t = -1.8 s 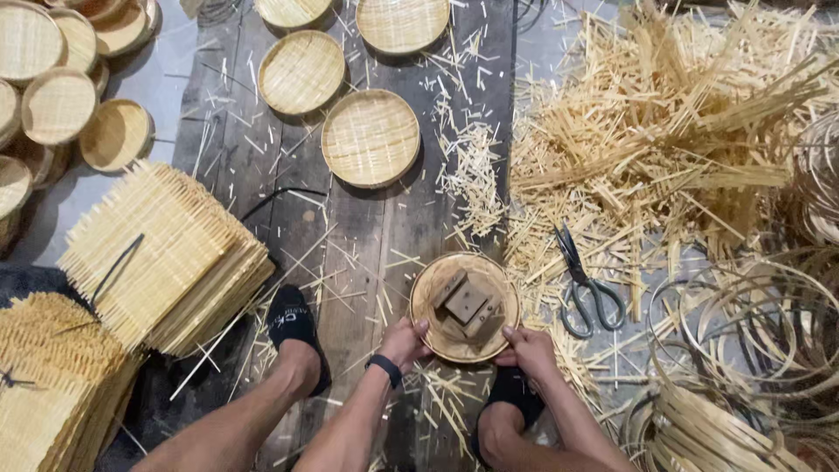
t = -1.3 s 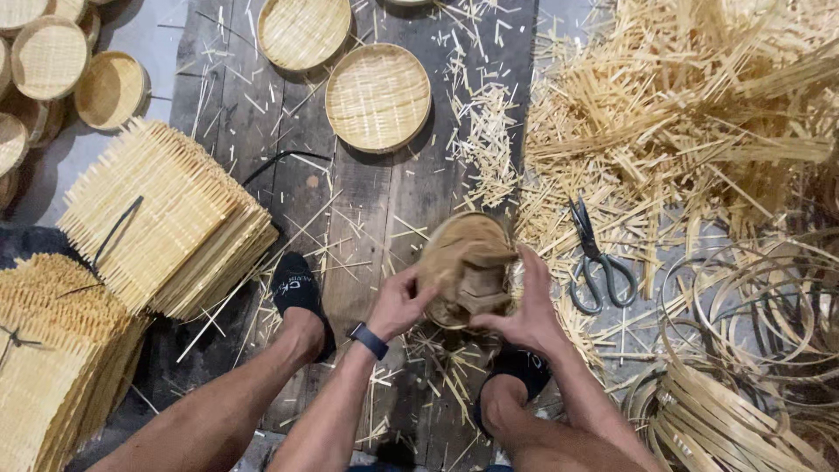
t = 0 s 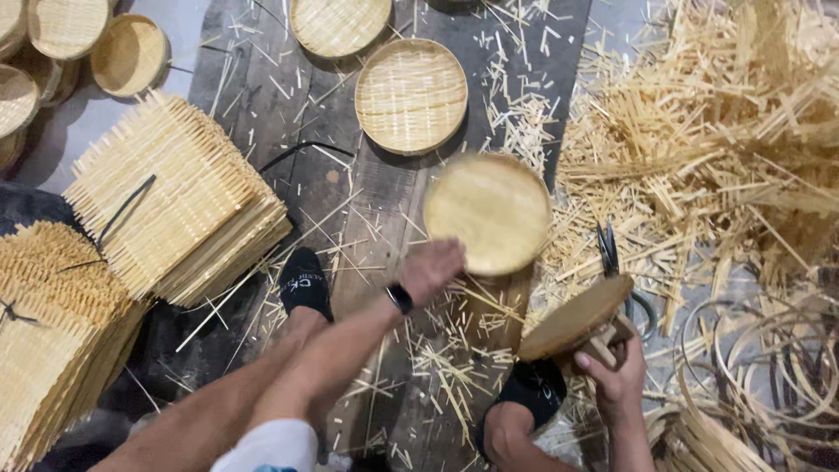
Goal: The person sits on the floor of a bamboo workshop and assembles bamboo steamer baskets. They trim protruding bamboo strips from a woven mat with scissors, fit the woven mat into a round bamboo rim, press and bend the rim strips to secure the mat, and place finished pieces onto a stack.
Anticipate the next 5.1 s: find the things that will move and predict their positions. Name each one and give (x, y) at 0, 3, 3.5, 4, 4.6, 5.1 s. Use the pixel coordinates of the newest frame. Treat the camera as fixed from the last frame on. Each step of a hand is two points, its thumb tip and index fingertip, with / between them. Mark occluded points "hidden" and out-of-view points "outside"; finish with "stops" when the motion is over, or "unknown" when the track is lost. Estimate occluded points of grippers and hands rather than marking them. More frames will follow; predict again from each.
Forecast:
round wooden mold with block handle: (577, 321) hidden (598, 360) (466, 294) stops
round woven bamboo tray: (486, 214) (447, 122) hidden hidden hidden hidden
round woven bamboo tray: (340, 16) (403, 61) (434, 107) (429, 109) (422, 112) (421, 122)
stack of round woven bamboo trays: (410, 96) (410, 96) (410, 96) (410, 96) (410, 96) (413, 125)
left hand: (441, 264)/(463, 252) (383, 137)/(397, 122) (418, 180)/(429, 160) (347, 133)/(321, 133) (342, 132)/(338, 135) (375, 144)/(372, 149)

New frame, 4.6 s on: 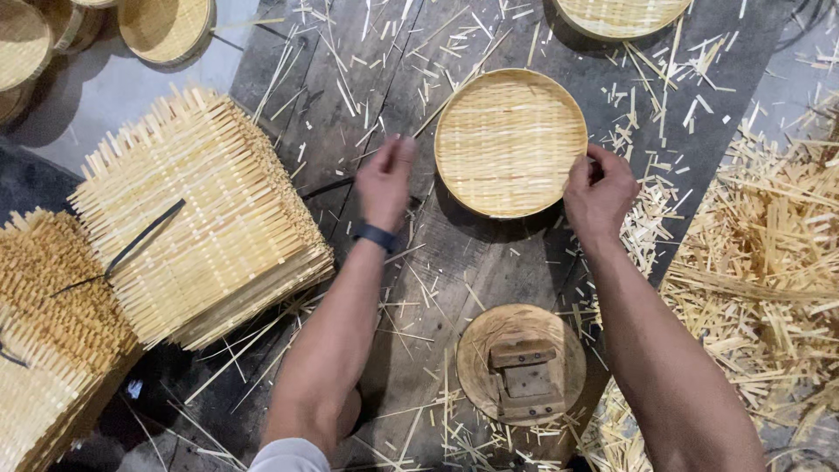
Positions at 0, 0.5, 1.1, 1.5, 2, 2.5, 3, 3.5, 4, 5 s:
round wooden mold with block handle: (520, 364) (520, 364) (520, 364) (520, 364) (513, 331) (514, 324) (513, 326) (513, 326) (513, 326) hidden
round woven bamboo tray: (510, 143) (504, 154) (421, 120) (404, 117) stops
stack of round woven bamboo trays: (507, 152) (503, 162) (422, 130) (407, 127) stops
woven bamboo mat: (186, 212) (186, 212) (186, 212) (186, 212) (186, 212) (186, 212) (238, 224) (255, 229) (259, 231) (526, 384)
woven bamboo mat: hidden hidden hidden hidden hidden hidden (226, 195) (253, 197) (257, 194) (258, 300)
left hand: (405, 142)/(396, 140) (436, 159)/(428, 160) (363, 137)/(363, 138) (383, 167)/(359, 145) (467, 295)/(459, 267) (287, 237)/(266, 189) (276, 248)/(282, 240) (294, 269)/(282, 231) (291, 270)/(282, 221) (448, 316)/(434, 290)
right hand: (581, 159)/(587, 151) (574, 164)/(576, 160) (488, 127)/(485, 123) (514, 240)/(525, 206) (557, 345)/(553, 310) (576, 334)/(565, 330) (597, 331)/(582, 334) (597, 340)/(583, 339) (588, 345)/(577, 350) (564, 354)/(573, 344)

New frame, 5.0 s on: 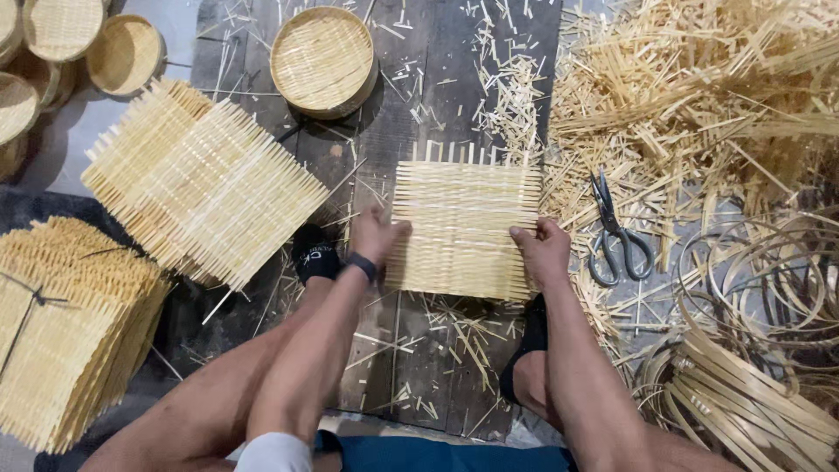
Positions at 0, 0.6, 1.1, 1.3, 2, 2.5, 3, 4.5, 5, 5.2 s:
thin bamboo rim hoop: hidden hidden (752, 219) (780, 188) (550, 301) (536, 342) (506, 212) (454, 232) stops
thin bamboo rim hoop: hidden hidden hidden (665, 179) hidden hidden (579, 180) stops
left hand: (409, 231)/(393, 216) (384, 231)/(353, 211) (413, 205)/(396, 185) (466, 199)/(467, 190) (483, 225)/(496, 226) (506, 176)/(494, 241) (410, 161)/(436, 180) (401, 225)/(396, 213) (406, 224)/(400, 215) (409, 221)/(404, 212)
right hand: (512, 231)/(518, 222) (613, 256)/(643, 256) (830, 245)/(830, 237) outside (571, 215)/(589, 201) (507, 253)/(510, 248) (609, 194)/(573, 195) (506, 232)/(511, 225) (509, 227)/(516, 223) (511, 227)/(518, 223)

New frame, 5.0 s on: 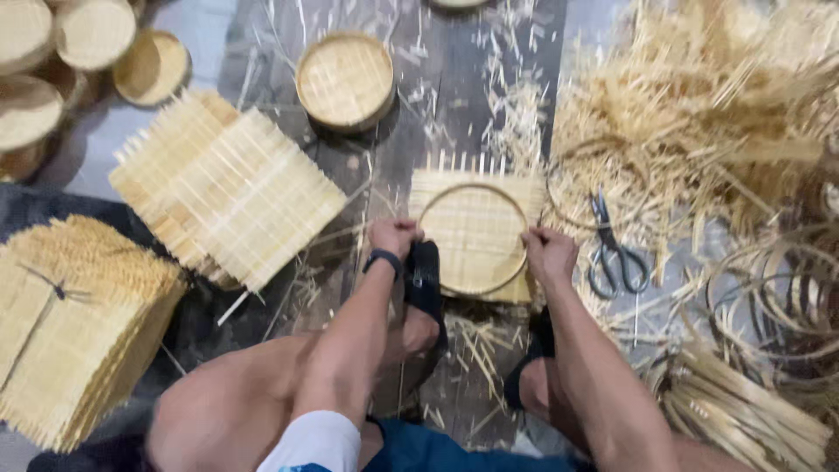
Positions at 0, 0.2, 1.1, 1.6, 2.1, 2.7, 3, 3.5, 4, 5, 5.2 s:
round wooden mold with block handle: hidden hidden hidden hidden hidden (504, 263) (460, 255) (467, 249) (470, 245) (494, 260) (496, 261)
woven bamboo mat: (475, 233) (475, 233) (488, 239) (474, 251) (471, 258) (511, 232) (476, 257) (489, 242) (486, 236) (504, 254) (507, 256)
thin bamboo rim hoop: (473, 239) (474, 239) (485, 255) (474, 260) (470, 263) (500, 241) (461, 257) (466, 252) (469, 246) (494, 263) (494, 263)
dark metal scissors: (610, 249) (610, 249) (610, 249) (610, 249) (610, 249) (610, 249) (600, 252) (599, 262) (593, 286) (556, 272) (558, 270)
left hand: (422, 230)/(416, 222) (426, 227)/(420, 219) (466, 197)/(468, 196) (468, 201)/(470, 199) (464, 200)/(461, 206) (470, 238)/(468, 221) (451, 312)/(455, 283) (481, 279)/(474, 230) (488, 273)/(469, 215) (512, 280)/(489, 221) (509, 284)/(493, 224)
right hand: (526, 235)/(531, 231) (526, 235)/(533, 232) (440, 302)/(445, 254) (480, 203)/(476, 196) (500, 202)/(501, 231) (640, 235)/(650, 236) (591, 279)/(603, 263) (622, 268)/(624, 264) (588, 317)/(595, 301) (564, 292)/(589, 282) (572, 289)/(587, 279)

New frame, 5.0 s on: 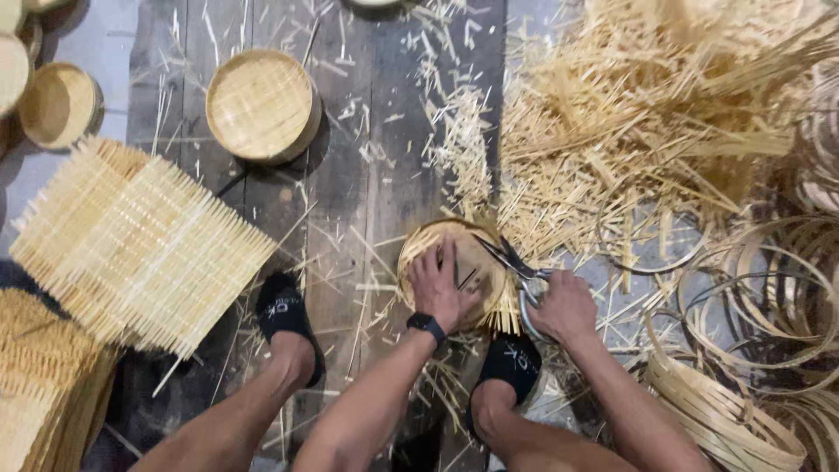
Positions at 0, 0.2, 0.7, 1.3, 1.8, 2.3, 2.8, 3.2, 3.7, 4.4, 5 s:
dark metal scissors: (522, 275) (526, 272) (515, 265) (526, 261) (517, 253) (510, 250) (523, 256) (521, 258) (530, 255) (521, 252) (520, 249)
left hand: (474, 291)/(443, 232) (471, 296)/(448, 235) (454, 311)/(457, 241) (458, 306)/(452, 243) (445, 312)/(463, 248) (482, 296)/(452, 245) (464, 315)/(467, 262) (468, 311)/(465, 254) (475, 297)/(451, 240) (474, 304)/(461, 244) (479, 297)/(453, 242)
right hand: (531, 297)/(556, 284) (540, 291)/(555, 279) (514, 281)/(543, 261) (529, 273)/(543, 258) (532, 274)/(546, 262) (535, 271)/(546, 251) (536, 267)/(547, 257) (534, 265)/(541, 255) (532, 267)/(549, 255) (536, 262)/(544, 251) (537, 268)/(548, 248)

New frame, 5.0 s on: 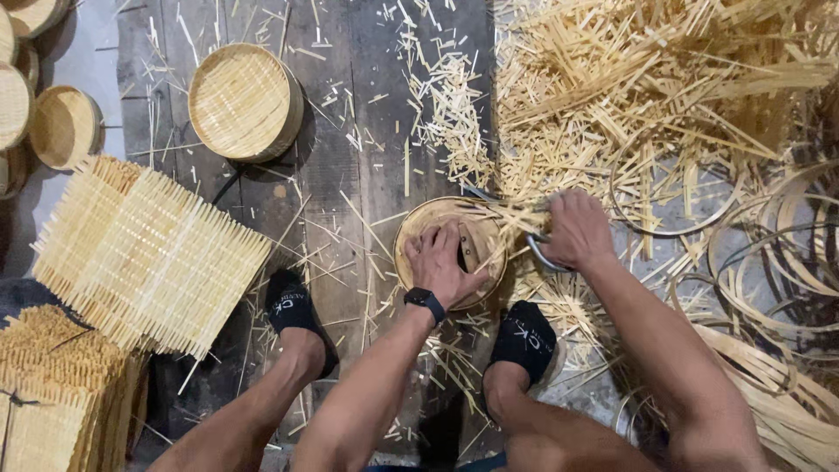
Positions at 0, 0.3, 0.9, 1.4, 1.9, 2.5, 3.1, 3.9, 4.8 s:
round wooden mold with block handle: (451, 253) (447, 255) (454, 273) (454, 273) (454, 264) (436, 265) (501, 261) (575, 245) (586, 240)
woven bamboo mat: (451, 253) (447, 255) (454, 275) (455, 272) (454, 265) (435, 265) (423, 253) (351, 134) (238, 83)
thin bamboo rim hoop: (451, 253) (447, 255) (454, 275) (455, 272) (454, 265) (435, 265) (423, 253) (351, 134) (238, 83)
dark metal scissors: (524, 220) (541, 209) (594, 216) stops
left hand: (487, 274)/(455, 219) (478, 278)/(460, 224) (454, 213)/(446, 214) (415, 224)/(409, 229) (404, 251)/(404, 250) (404, 280)/(408, 278) (370, 223)/(375, 233) (357, 205)/(358, 190) (304, 147)/(297, 125)
right hand: (551, 237)/(561, 215) (559, 233)/(568, 219) (499, 262)/(506, 261) (500, 278)/(505, 278) (508, 279)/(504, 280) (484, 284)/(499, 270) (533, 269)/(523, 236) (556, 264)/(612, 211) (572, 256)/(636, 204)

